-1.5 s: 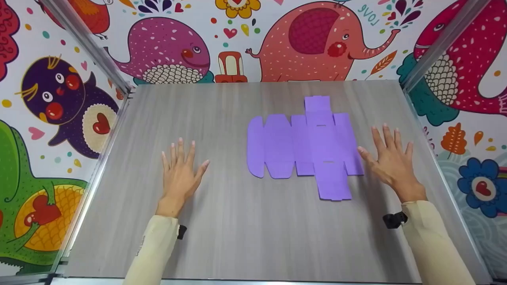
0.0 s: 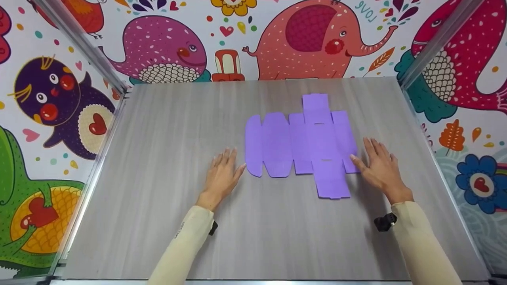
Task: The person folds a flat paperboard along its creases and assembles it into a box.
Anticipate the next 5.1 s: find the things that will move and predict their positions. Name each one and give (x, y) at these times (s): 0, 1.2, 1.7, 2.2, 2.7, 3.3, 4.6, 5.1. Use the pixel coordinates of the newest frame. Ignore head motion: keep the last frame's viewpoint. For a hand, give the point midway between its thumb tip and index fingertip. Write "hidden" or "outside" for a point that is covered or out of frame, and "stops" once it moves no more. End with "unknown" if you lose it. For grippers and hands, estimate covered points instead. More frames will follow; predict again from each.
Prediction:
purple paperboard box blank: (301, 143) (301, 143) (301, 143) (302, 145) (304, 146) (305, 146) (295, 137) (287, 135)
right hand: (359, 151) (356, 157) (355, 158) (357, 161) (358, 158) (363, 150) (345, 114) (331, 104)

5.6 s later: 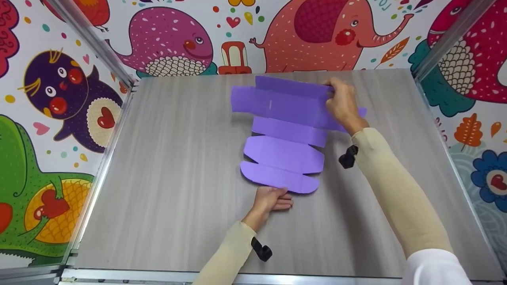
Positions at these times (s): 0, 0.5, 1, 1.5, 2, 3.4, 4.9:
left hand: (288, 195) (293, 195) (292, 195) (285, 179) (287, 162) (283, 160) (285, 152)
right hand: (328, 94) (323, 93) (320, 93) (320, 93) (319, 93) (316, 101) (313, 111)

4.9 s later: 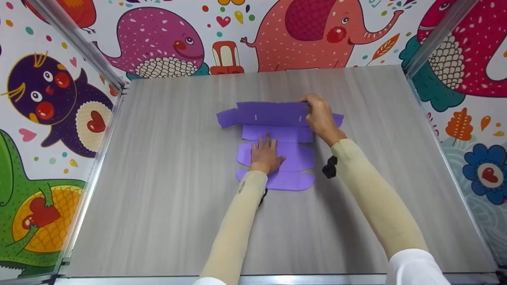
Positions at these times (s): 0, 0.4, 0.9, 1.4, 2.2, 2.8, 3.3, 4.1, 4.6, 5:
left hand: (279, 152) (280, 152) (280, 152) (280, 152) (280, 152) (280, 152) (280, 152) (280, 153) (276, 154) (258, 138)
right hand: (306, 110) (305, 110) (304, 109) (302, 111) (298, 118) (295, 121) (291, 119) stops

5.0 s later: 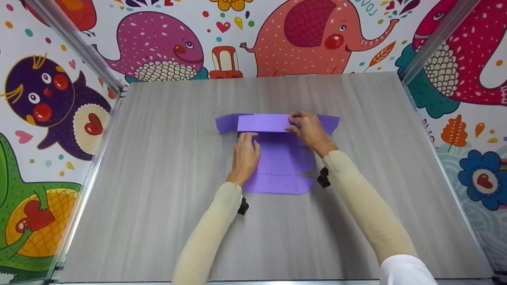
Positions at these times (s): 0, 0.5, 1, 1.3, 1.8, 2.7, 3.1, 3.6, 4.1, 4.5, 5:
left hand: (256, 142) (252, 129) (255, 133) (256, 134) (256, 135) (242, 138) (237, 141) (242, 140) (253, 140) stops

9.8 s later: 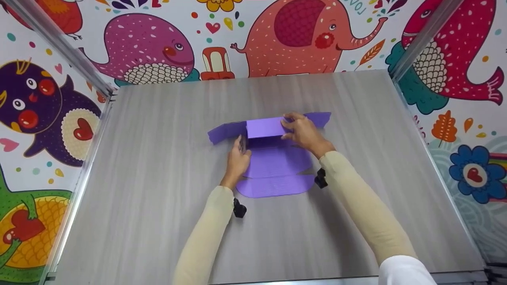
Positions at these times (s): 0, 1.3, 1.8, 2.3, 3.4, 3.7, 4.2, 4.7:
left hand: (243, 146) (215, 138) (217, 143) (222, 147) (232, 152) (235, 152) (242, 154) (249, 153)

